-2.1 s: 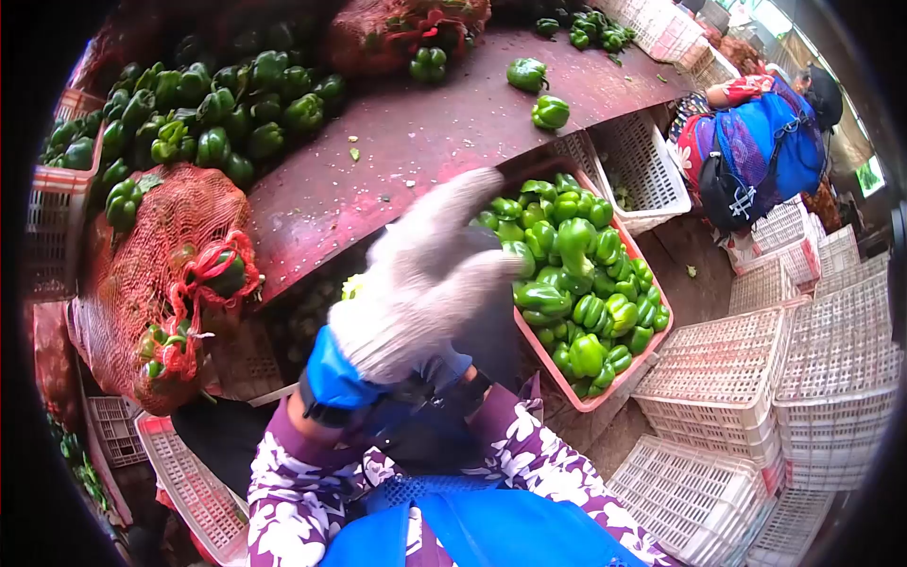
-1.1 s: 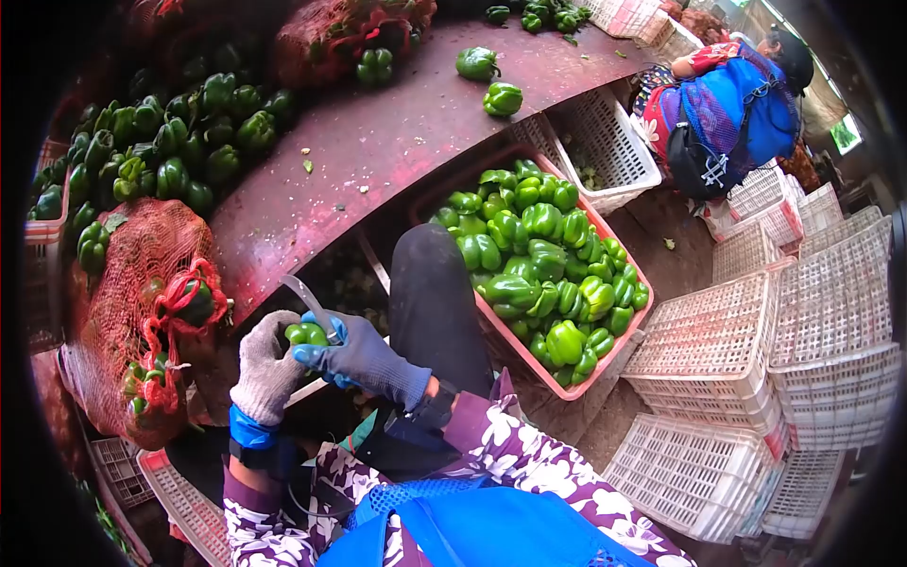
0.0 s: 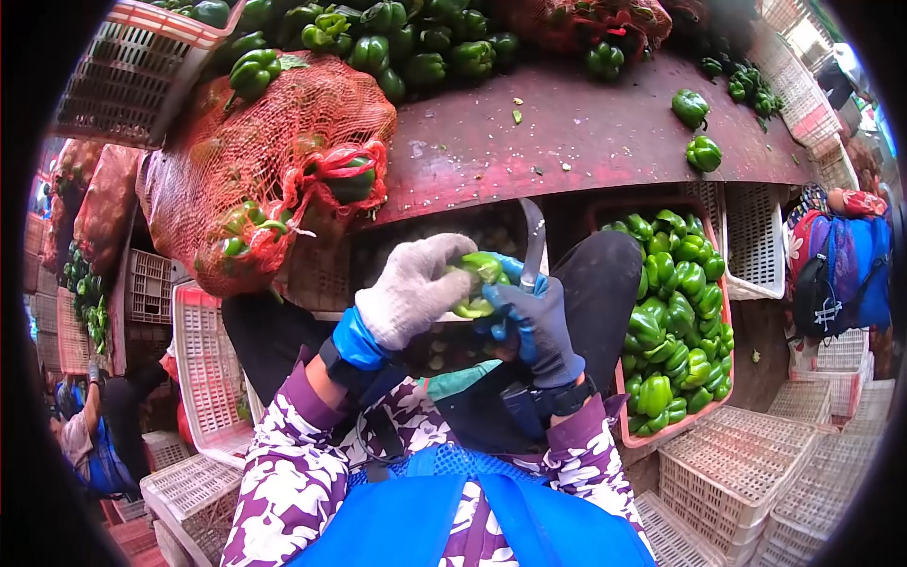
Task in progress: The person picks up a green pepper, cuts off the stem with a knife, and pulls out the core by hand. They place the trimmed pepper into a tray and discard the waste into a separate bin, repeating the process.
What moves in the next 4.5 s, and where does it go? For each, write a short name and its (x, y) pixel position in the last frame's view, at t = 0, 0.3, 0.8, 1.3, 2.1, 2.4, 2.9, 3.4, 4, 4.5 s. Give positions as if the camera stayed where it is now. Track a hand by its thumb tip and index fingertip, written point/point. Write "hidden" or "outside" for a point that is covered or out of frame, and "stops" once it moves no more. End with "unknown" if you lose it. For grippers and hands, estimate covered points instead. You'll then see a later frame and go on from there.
curved knife: (533, 262) (541, 260) (542, 262) (740, 317) (697, 344) (668, 277) (696, 172) (509, 177) (500, 181) (498, 176)
green pepper half: (479, 282) (480, 278) (482, 290) (699, 290) hidden hidden hidden hidden hidden hidden
green pepper: hidden hidden hidden hidden hidden hidden (476, 242) (464, 161) (473, 157) (477, 158)
left hand: (478, 275)/(484, 257) (467, 269)/(468, 260) (471, 310)/(470, 299) (433, 278)/(431, 250) (424, 282)/(417, 279) (434, 280)/(425, 275) (467, 260)/(466, 211) (453, 193)/(457, 150) (473, 170)/(450, 138) (478, 168)/(455, 142)
right hand: (489, 288)/(483, 263) (496, 286)/(492, 253) (495, 291)/(486, 257) (694, 320)/(707, 303) (699, 337)/(696, 313) (635, 312)/(643, 296) (659, 182)/(657, 162) (494, 202)/(495, 196) (492, 207)/(507, 198) (492, 201)/(507, 198)

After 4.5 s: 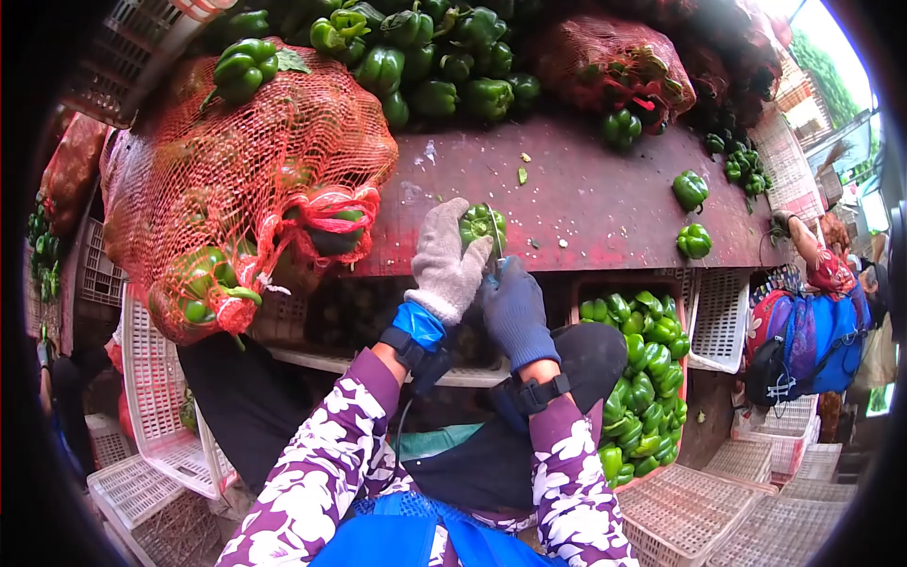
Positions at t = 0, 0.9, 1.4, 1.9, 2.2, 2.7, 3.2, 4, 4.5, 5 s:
curved knife: (497, 249) (499, 256) (501, 262) (512, 250) (527, 238) (487, 236) (474, 245) (499, 264) (500, 265) (506, 272)
green pepper: (482, 230) (488, 231) (498, 227) (472, 240) (457, 244) (454, 247) (439, 266) (455, 288) (454, 293) (459, 312)
left hand: (480, 240)/(461, 205) (484, 235)/(464, 205) (508, 228)/(486, 195) (466, 242)/(466, 209) (459, 253)/(450, 206) (450, 263)/(447, 211) (451, 276)/(450, 235) (453, 297)/(458, 244) (461, 289)/(458, 269) (462, 310)/(480, 282)
right hand: (488, 277)/(502, 273) (488, 283)/(501, 279) (486, 276)/(496, 273) (495, 265)/(496, 276) (505, 248)/(501, 254) (471, 259)/(470, 239) (456, 280)/(452, 243) (460, 317)/(457, 269) (458, 313)/(457, 291) (472, 326)/(458, 286)

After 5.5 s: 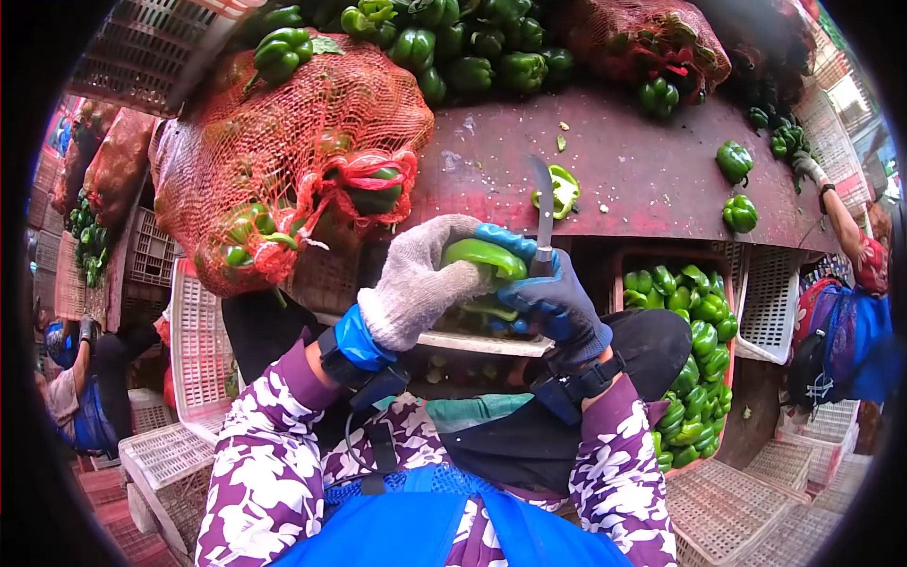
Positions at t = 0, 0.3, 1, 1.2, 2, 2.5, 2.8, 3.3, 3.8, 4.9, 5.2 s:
curved knife: (544, 230) (542, 232) (532, 232) (535, 233) (522, 238) (615, 218) (789, 345) (731, 333) (754, 340) (734, 269) (730, 267)
green pepper: (485, 274) (480, 277) (477, 276) (476, 283) (481, 277) (564, 240) (752, 328) hidden hidden hidden hidden
green pepper half: (557, 193) (557, 193) (557, 193) (557, 193) (557, 193) (557, 193) (557, 193) (557, 193) (558, 175) (693, 280) (693, 284)
left hand: (482, 271)/(490, 237) (475, 268)/(481, 240) (488, 278)/(489, 248) (484, 291)/(487, 254) (473, 275)/(487, 246) (463, 268)/(461, 247) (453, 302)/(458, 283) (521, 282)/(523, 264) (547, 198)/(560, 160) (685, 274)/(693, 255) (684, 269)/(697, 254)
right hand: (503, 288)/(489, 249) (501, 294)/(482, 243) (496, 290)/(482, 249) (508, 305)/(478, 257) (490, 292)/(486, 248) (573, 253)/(567, 238) (755, 342)/(763, 327) (712, 342)/(727, 326) (741, 343)/(755, 332) (702, 286)/(696, 254) (709, 283)/(690, 255)

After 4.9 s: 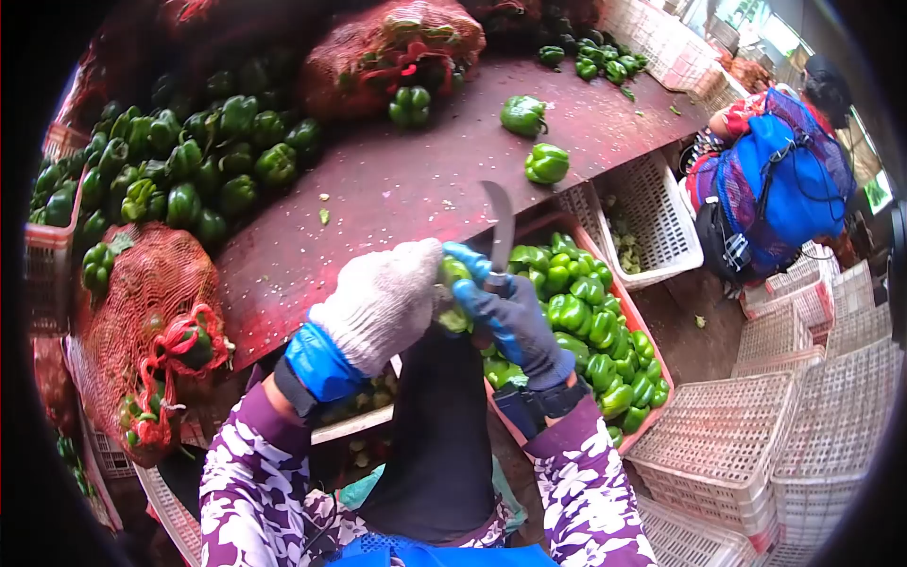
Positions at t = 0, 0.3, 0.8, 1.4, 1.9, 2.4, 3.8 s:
curved knife: (502, 248) (492, 250) (544, 292) (601, 376) (636, 432) (462, 314) (342, 352)
green pepper half: (452, 291) (451, 296) (490, 331) hidden hidden hidden hidden
left hand: (433, 293)/(431, 269) (428, 290)/(435, 266) (469, 292)/(470, 278) (321, 386)/(320, 382) (281, 412)/(280, 409) (251, 395)/(249, 390) (286, 414)/(291, 374)
right hand: (456, 295)/(450, 258) (456, 290)/(436, 267) (524, 323)/(485, 293) (597, 433)/(620, 418) (620, 425)/(609, 391) (489, 342)/(438, 308) (322, 378)/(328, 362)

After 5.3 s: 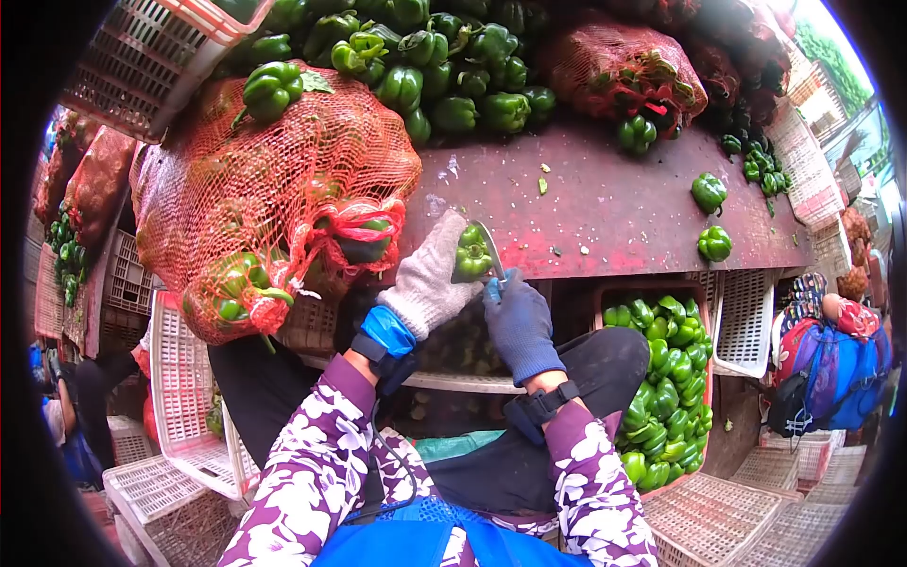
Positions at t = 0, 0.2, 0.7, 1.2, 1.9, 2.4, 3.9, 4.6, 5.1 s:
curved knife: (496, 264) (497, 266) (486, 282) (492, 271) (501, 254) (501, 248) (488, 291) (588, 278) (598, 259)
green pepper: (472, 252) (475, 255) (479, 258) (474, 251) (450, 271) (439, 280) (460, 322) (544, 271) (559, 252)
left hand: (479, 285)/(460, 218) (477, 288)/(461, 221) (476, 290)/(465, 227) (483, 274)/(459, 233) (449, 301)/(447, 257) (443, 287)/(435, 252) (460, 330)/(446, 299) (462, 305)/(448, 262) (487, 234)/(483, 210)
right hand: (489, 289)/(508, 285) (494, 287)/(510, 288) (481, 298)/(494, 295) (481, 285)/(486, 286) (481, 257)/(477, 274) (484, 248)/(474, 257) (466, 326)/(463, 298) (568, 273)/(566, 261) (576, 257)/(568, 256)

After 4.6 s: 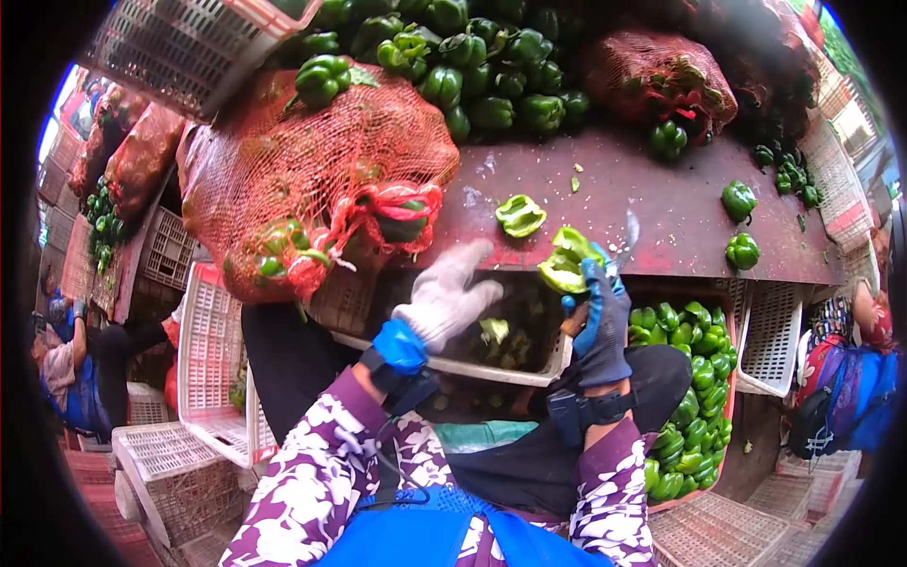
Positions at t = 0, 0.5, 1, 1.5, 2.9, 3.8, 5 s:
curved knife: (612, 269) (623, 252) (529, 244) (540, 249) (556, 245) (542, 237) (538, 249)
green pepper: (570, 261) (585, 244) (482, 282) hidden hidden hidden hidden
green pepper half: (520, 215) (514, 220) (436, 263) (202, 337) hidden hidden hidden
green pepper: (322, 79) (322, 79) (322, 79) (322, 79) (526, 210) (532, 212) (534, 219)
left hand: (489, 288)/(479, 247) (518, 224)/(516, 201) (457, 279)/(446, 228) (181, 315)/(162, 284) (526, 226)/(505, 195) (532, 216)/(518, 192) (536, 221)/(524, 194)
right hand: (592, 262)/(591, 253) (601, 249)/(594, 248) (516, 270)/(511, 249) (520, 260)/(514, 249) (536, 253)/(537, 257) (528, 244)/(534, 253) (523, 249)/(520, 264)

